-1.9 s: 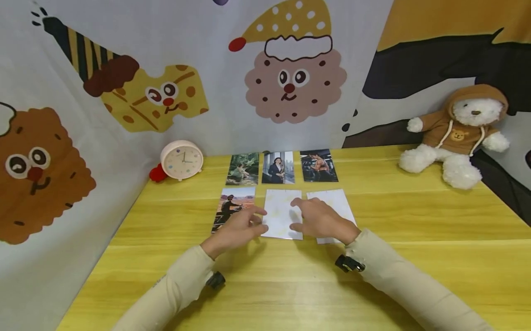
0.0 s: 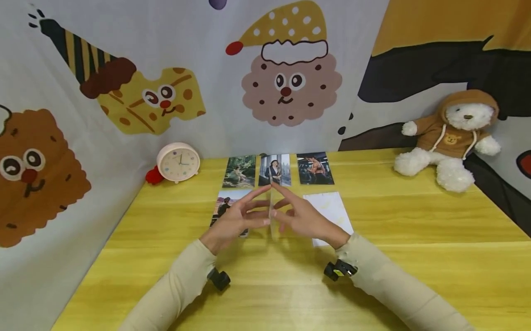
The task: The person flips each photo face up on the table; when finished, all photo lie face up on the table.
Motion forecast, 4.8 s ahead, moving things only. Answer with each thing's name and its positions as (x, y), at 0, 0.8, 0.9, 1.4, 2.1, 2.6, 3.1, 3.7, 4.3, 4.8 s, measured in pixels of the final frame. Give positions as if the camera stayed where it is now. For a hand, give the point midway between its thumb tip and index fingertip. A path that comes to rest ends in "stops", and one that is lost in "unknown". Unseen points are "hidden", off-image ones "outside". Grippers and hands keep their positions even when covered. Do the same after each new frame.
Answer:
photo of a seated person in a Japanese garden room: (271, 210) (270, 193) (270, 193) (265, 194) (271, 199) (275, 213) (274, 217) (272, 214) stops
left hand: (271, 203) (272, 204) (271, 204) (259, 201) (257, 203) (262, 215) (263, 217) (262, 216) (271, 212) (306, 221)
right hand: (271, 197) (281, 190) (283, 191) (286, 195) (289, 199) (289, 211) (288, 215) (283, 215) (294, 198) (334, 215)

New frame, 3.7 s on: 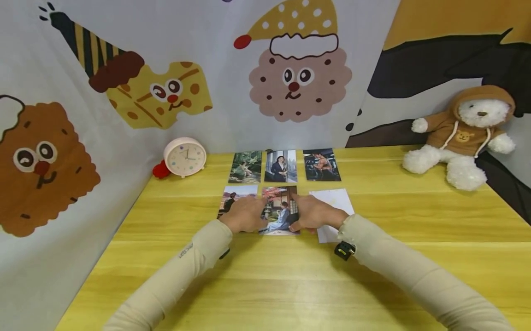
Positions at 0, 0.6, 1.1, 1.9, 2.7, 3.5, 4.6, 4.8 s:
photo of a person in a sunset field: (334, 213) (334, 213) (334, 213) (327, 213) (323, 202) (323, 196) (321, 193) (325, 198)
left hand: (269, 212) (278, 209) (313, 218) (328, 225) (337, 202) (323, 187) (306, 196) (308, 202)
right hand: (290, 212) (301, 194) (341, 212) (347, 204) (340, 188) (321, 197) (337, 193) (340, 195)

